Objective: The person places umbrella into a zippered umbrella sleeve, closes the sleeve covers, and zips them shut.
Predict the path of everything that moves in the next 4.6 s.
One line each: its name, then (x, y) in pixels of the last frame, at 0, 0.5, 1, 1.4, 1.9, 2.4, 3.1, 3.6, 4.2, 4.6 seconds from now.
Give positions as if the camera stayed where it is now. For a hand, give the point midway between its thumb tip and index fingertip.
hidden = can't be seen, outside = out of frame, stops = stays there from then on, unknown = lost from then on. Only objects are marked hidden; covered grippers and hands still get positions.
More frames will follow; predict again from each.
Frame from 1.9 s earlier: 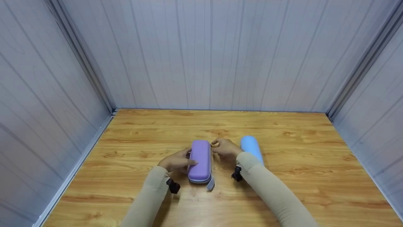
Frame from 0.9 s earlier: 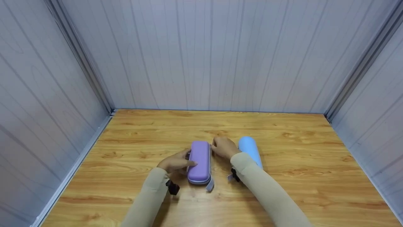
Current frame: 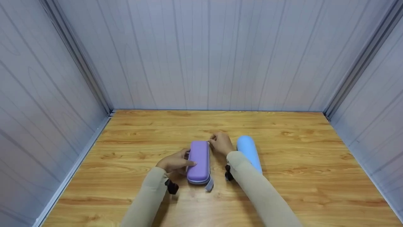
right hand: (207, 140) (207, 139) (206, 138) (202, 137) (199, 137) (198, 136) (200, 137) (203, 144) (202, 151) (202, 152)

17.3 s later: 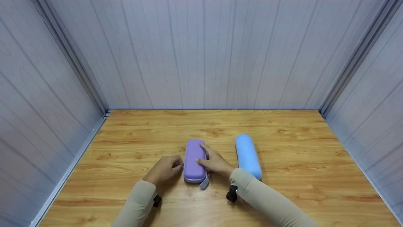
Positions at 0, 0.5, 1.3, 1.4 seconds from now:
left hand: (180, 165) (180, 169) (179, 172) (179, 174)

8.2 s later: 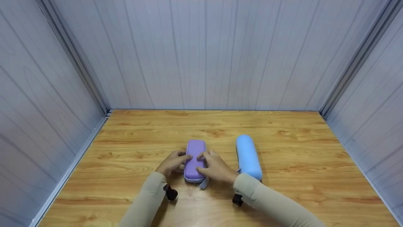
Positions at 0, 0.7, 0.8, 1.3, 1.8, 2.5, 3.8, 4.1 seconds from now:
right hand: (194, 163) (193, 179) (192, 179) (189, 181) (189, 180) (194, 182) (201, 179) (203, 178)

